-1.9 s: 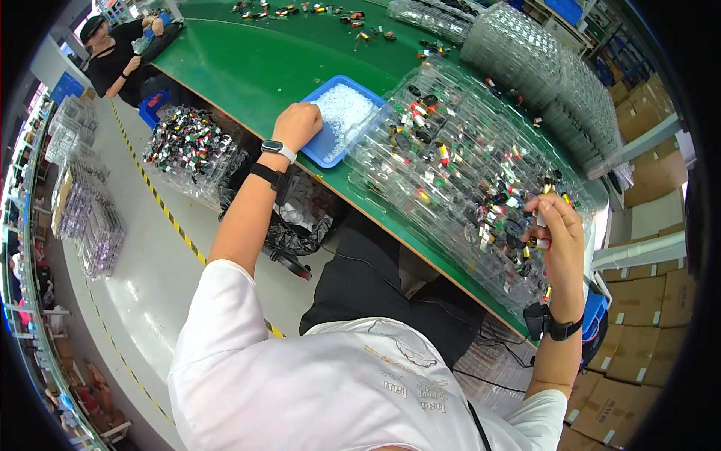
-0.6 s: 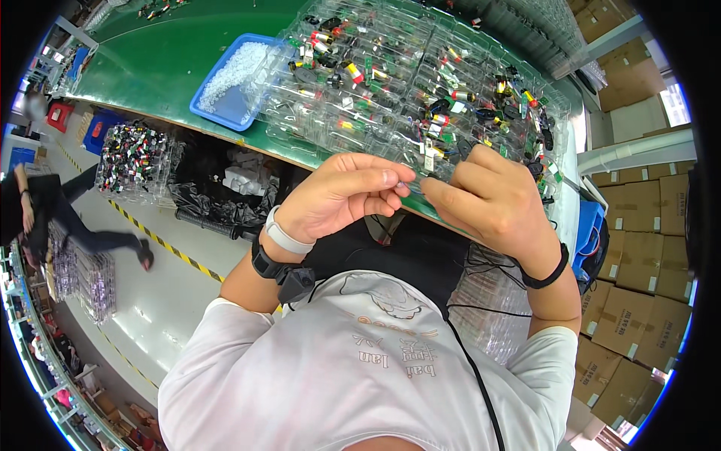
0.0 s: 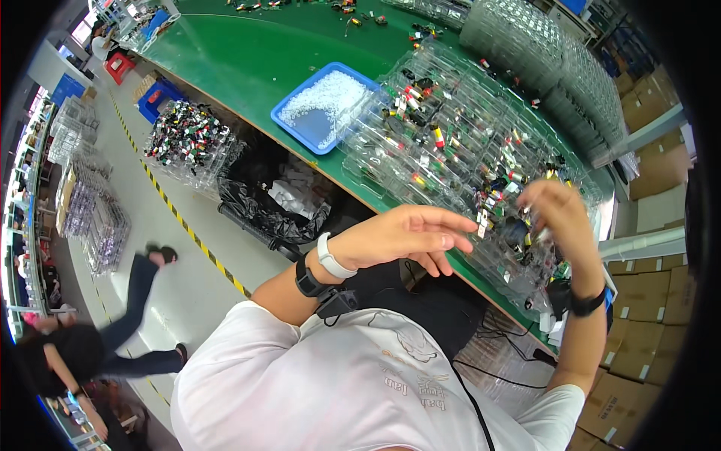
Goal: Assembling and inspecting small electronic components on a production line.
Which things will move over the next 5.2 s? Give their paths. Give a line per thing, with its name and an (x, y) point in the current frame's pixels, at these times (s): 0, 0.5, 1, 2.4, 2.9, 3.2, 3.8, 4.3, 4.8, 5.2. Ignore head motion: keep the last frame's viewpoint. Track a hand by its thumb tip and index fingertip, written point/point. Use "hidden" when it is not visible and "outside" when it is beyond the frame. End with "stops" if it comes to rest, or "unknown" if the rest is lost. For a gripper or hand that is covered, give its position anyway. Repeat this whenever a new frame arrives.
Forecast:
small wired circuit board assembly: (537, 222) (537, 104) hidden hidden hidden hidden hidden hidden hidden hidden
small wired circuit board assembly: (421, 87) (421, 87) (423, 82) (477, 225) (490, 275) (526, 287) (536, 295) (485, 293) (473, 288) (462, 294)
left hand: (455, 235)/(471, 235) (360, 195)/(374, 194) (357, 207)/(370, 202) (455, 205)/(469, 189) (381, 168)/(387, 163) (308, 107)/(306, 103) (298, 101)/(298, 99) (443, 238)/(455, 239) (448, 246)/(458, 246) (448, 258)/(462, 250)
right hand: (533, 191)/(526, 202) (551, 102)/(543, 100) (423, 90)/(422, 76) (485, 204)/(490, 205) (489, 261)/(486, 254) (527, 267)/(522, 263) (539, 281)/(531, 274) (465, 306)/(471, 291) (459, 296)/(463, 283) (457, 301)/(459, 289)

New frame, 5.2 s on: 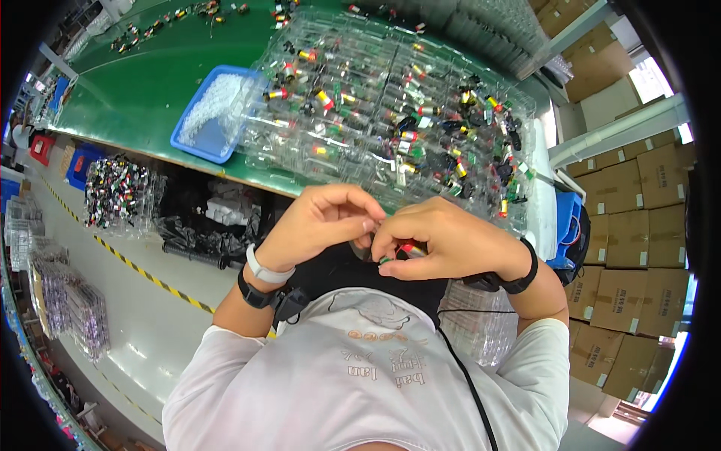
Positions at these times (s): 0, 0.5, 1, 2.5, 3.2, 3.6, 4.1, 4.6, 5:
small wired circuit board assembly: (403, 251) (453, 24) (453, 24) hidden hidden hidden hidden hidden hidden
small wired circuit board assembly: (306, 55) (306, 55) (301, 52) (436, 116) (389, 164) (381, 195) (386, 196) (461, 72) hidden
tiny white plastic cap: hidden hidden hidden hidden (345, 185) (361, 194) (371, 191) hidden hidden
left hand: (368, 221)/(382, 208) (312, 222)/(329, 205) (272, 217)/(284, 207) (197, 125)/(193, 127) (323, 175)/(344, 170) (342, 184)/(366, 185) (357, 187)/(371, 176) (342, 198)/(352, 162) (285, 202)/(295, 179)
right hand: (393, 263)/(391, 250) (484, 6)/(480, 9) (331, 45)/(315, 45) (423, 79)/(426, 93) (380, 161)/(385, 158) (398, 196)/(397, 191) (400, 197)/(403, 193) (449, 48)/(450, 58) (462, 2)/(472, 3)

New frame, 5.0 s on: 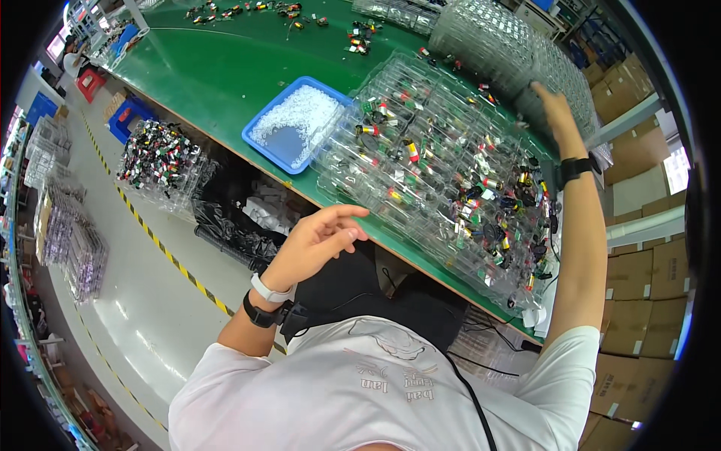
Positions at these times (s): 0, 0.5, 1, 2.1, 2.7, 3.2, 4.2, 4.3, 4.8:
small wired circuit board assembly: (383, 109) (383, 108) (389, 101) (461, 228) (481, 278) (490, 285) (486, 276) (480, 274) (479, 279)
tiny white plastic cap: hidden hidden hidden hidden (451, 222) (466, 226) (461, 227) stops
left hand: (355, 234)/(368, 215) (349, 237)/(360, 226) (282, 170)/(288, 164) (356, 180)/(358, 166) (440, 222)/(451, 210) (447, 233)/(464, 232) (450, 229)/(463, 218) stops
right hand: (540, 84)/(546, 85) (392, 100)/(386, 93) (397, 81)/(393, 77) (466, 164)/(459, 149) (465, 217)/(467, 207) (476, 223)/(475, 214) (469, 239)/(470, 227) (467, 240)/(466, 230) (465, 240)/(462, 236)

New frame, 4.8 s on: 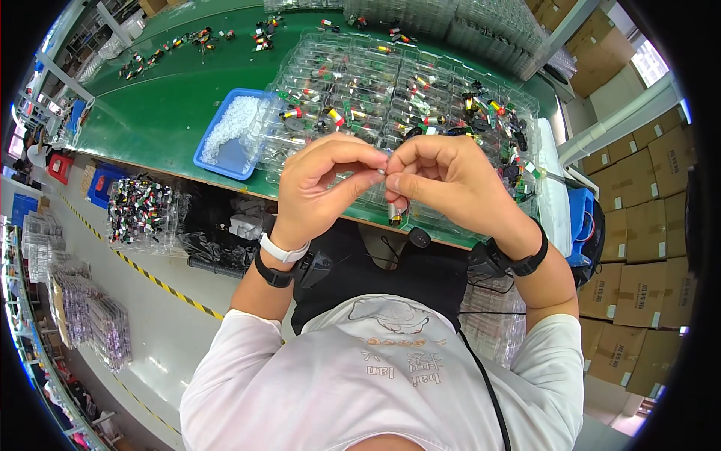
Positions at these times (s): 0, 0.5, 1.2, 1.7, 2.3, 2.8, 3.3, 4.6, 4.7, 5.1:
small wired circuit board assembly: (401, 214) (394, 136) hidden hidden hidden hidden hidden hidden hidden hidden
small wired circuit board assembly: (292, 114) (292, 114) (292, 114) (297, 113) (367, 56) (407, 82) (461, 186) (451, 225) (450, 224) (442, 218)
left hand: (375, 177)/(380, 160) (340, 165)/(341, 138) (281, 204)/(287, 196) (262, 207)/(267, 198) (244, 147)/(241, 146) (239, 144)/(237, 141) (306, 206)/(311, 190) (422, 222)/(428, 209) (422, 221)/(428, 208) (417, 216)/(415, 183)
right hand: (394, 182)/(391, 179) (408, 71)/(400, 77) (325, 89)/(314, 84) (304, 97)/(299, 92) (381, 46)/(374, 52) (421, 87)/(421, 83) (470, 206)/(476, 187) (454, 241)/(466, 227) (453, 239)/(465, 225) (448, 236)/(458, 219)

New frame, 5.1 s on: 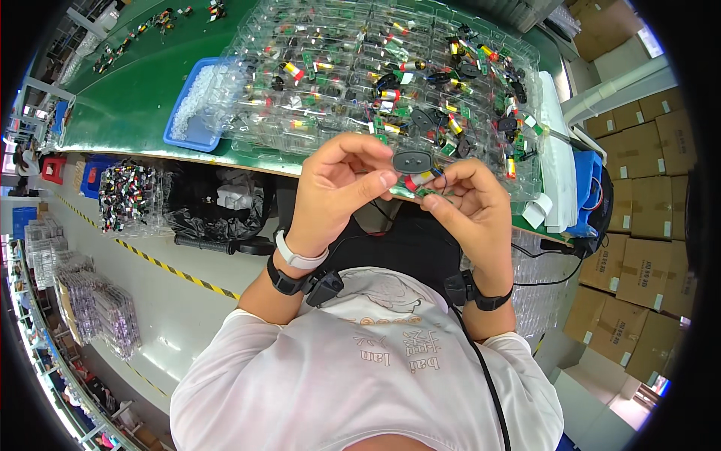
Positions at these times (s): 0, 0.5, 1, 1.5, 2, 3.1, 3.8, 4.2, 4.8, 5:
small wired circuit board assembly: (419, 177) (392, 165) outside hidden hidden hidden hidden hidden hidden hidden
small wired circuit board assembly: hidden (289, 71) (289, 71) (280, 79) (340, 36) (376, 216) (391, 221) (401, 213) (409, 221) (415, 219)
tiny white plastic cap: hidden hidden hidden hidden hidden hidden hidden hidden (371, 191) (392, 188)
left hand: (386, 176)/(384, 135) (358, 180)/(353, 131) (300, 180)/(307, 150) (288, 199)/(298, 188) (277, 196)/(287, 188) (342, 219)/(353, 205) (189, 132)/(184, 133) (182, 138)/(180, 141) (358, 196)/(366, 185) (375, 188)/(385, 176)
right hand: (429, 198)/(441, 178) (410, 182)/(415, 165) outside (310, 80)/(274, 72) (334, 35)/(344, 30) (365, 220)/(363, 218) (376, 228)/(374, 226) (386, 220)/(386, 218) (393, 208)/(393, 215) (402, 202)/(401, 209)

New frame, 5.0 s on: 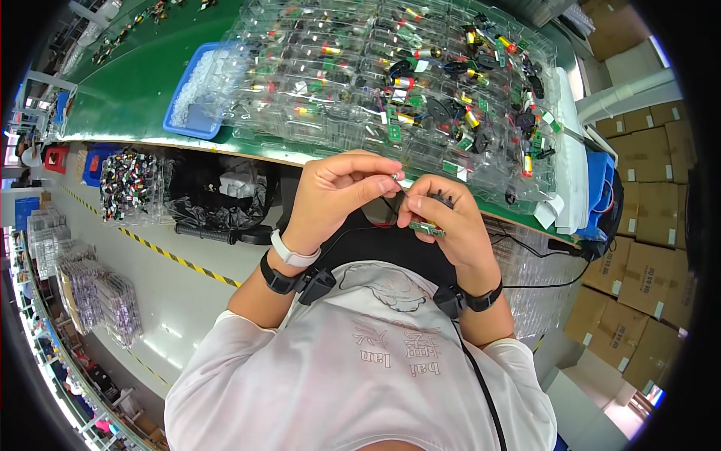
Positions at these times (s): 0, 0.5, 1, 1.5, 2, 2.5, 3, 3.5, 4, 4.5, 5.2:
small wired circuit board assembly: (426, 216) (417, 227) (411, 219) (499, 23) hidden hidden hidden hidden hidden hidden hidden
small wired circuit board assembly: hidden (395, 121) (395, 121) (395, 121) (395, 121) (391, 125) (438, 95) (551, 56) (540, 132) (482, 160) (410, 183)
left hand: (384, 182)/(395, 169) (382, 192)/(384, 194) (376, 198)/(388, 193) (325, 181)/(337, 169) (298, 189)/(308, 182) (312, 189)/(322, 182) (219, 151)/(228, 142) (187, 121)/(184, 123) (185, 114)/(185, 116) (231, 140)/(241, 134) (350, 153)/(365, 140)
right hand: (412, 198)/(411, 205) (399, 213)/(399, 222) (394, 206)/(393, 215) outside (407, 76)/(401, 65) (390, 114)/(401, 110) (484, 61)/(476, 63) (563, 18)/(546, 13) (530, 62)/(519, 67) (456, 94)/(453, 108) (387, 172)/(396, 166)

